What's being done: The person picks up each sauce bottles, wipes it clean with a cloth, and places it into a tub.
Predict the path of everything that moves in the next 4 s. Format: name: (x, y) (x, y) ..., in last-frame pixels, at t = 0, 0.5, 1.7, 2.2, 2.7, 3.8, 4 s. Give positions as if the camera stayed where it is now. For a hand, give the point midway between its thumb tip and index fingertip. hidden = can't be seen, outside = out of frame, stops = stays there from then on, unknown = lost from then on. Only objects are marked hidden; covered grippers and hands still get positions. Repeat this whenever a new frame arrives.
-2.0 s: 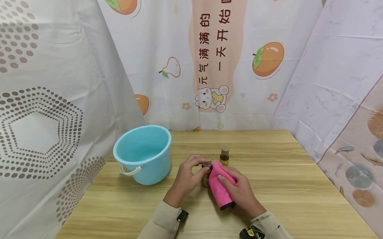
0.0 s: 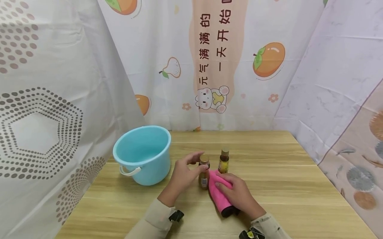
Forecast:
brown sauce bottle with gold cap: (204, 173) (197, 158) (159, 123) (154, 125) (156, 126) (154, 141) (155, 142)
left hand: (205, 160) (198, 144) (156, 103) (151, 108) (152, 110) (151, 130) (151, 132)

